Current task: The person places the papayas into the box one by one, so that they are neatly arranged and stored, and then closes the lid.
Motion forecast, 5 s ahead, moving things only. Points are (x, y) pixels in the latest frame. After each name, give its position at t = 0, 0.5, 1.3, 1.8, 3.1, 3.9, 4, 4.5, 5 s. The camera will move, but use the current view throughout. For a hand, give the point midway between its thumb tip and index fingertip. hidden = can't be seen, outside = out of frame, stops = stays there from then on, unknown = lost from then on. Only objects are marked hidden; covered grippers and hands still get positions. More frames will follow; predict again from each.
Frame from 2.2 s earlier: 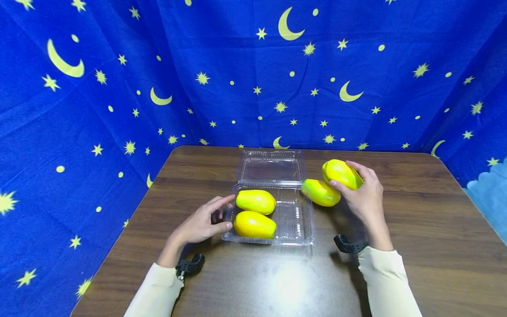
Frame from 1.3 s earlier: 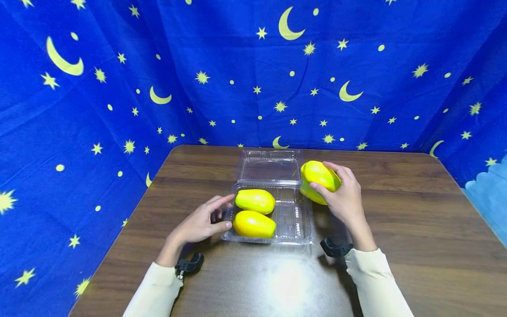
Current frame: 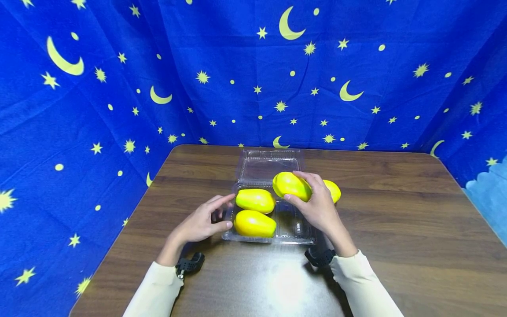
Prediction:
right hand: (288, 185) (284, 188) (282, 191) (283, 192) (284, 194) (297, 183) (301, 181) (311, 178) (314, 178)

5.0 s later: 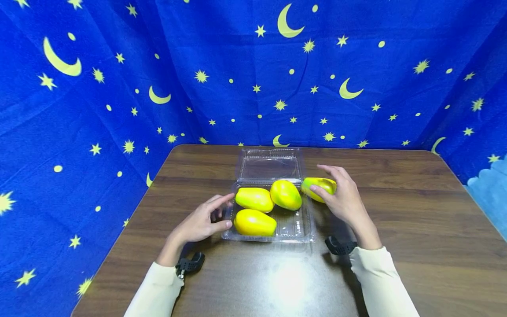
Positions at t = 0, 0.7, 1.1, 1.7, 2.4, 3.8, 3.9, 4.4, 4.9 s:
yellow-green papaya: (319, 188) (319, 188) (320, 188) (318, 188) (319, 186) (323, 184) (323, 184) (326, 181) (328, 174)
right hand: (314, 177) (317, 180) (318, 183) (316, 185) (317, 186) (321, 184) (322, 183) (326, 180) (327, 174)

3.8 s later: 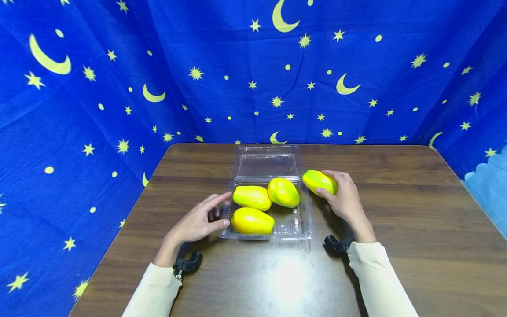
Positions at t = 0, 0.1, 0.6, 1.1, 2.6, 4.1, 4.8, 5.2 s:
yellow-green papaya: (319, 183) (320, 183) (323, 179) (325, 173) (315, 173) (292, 198) (285, 207) (280, 212)
right hand: (319, 181) (320, 181) (324, 177) (325, 171) (317, 173) (293, 198) (285, 208) (280, 215)

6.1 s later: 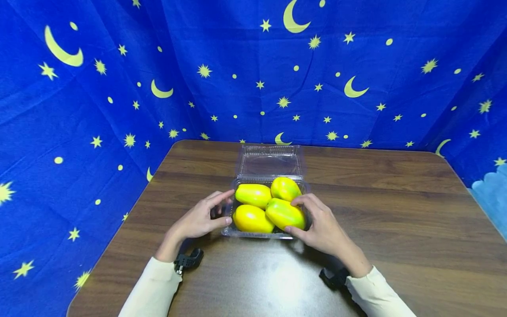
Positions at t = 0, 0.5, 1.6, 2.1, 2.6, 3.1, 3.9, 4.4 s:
right hand: (287, 218) (288, 218) (291, 195) (302, 181) stops

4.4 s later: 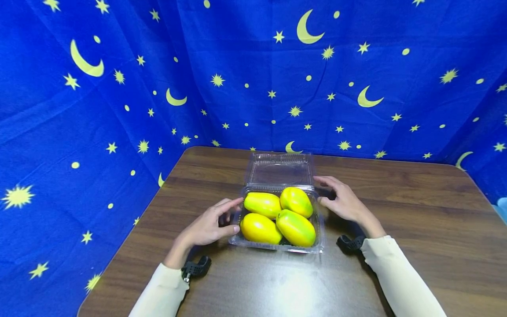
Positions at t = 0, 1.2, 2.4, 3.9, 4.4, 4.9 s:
right hand: (315, 188) (315, 186) (322, 182) (318, 188) (320, 194) (322, 203)

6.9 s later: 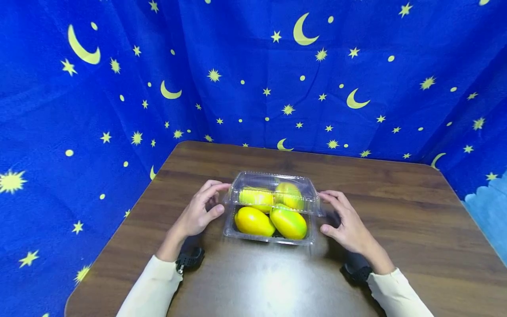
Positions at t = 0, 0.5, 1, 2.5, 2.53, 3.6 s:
left hand: (226, 196) (225, 199) (227, 204) (231, 212) stops
right hand: (317, 209) (317, 211) (318, 210) (311, 221) (312, 221) (313, 228)

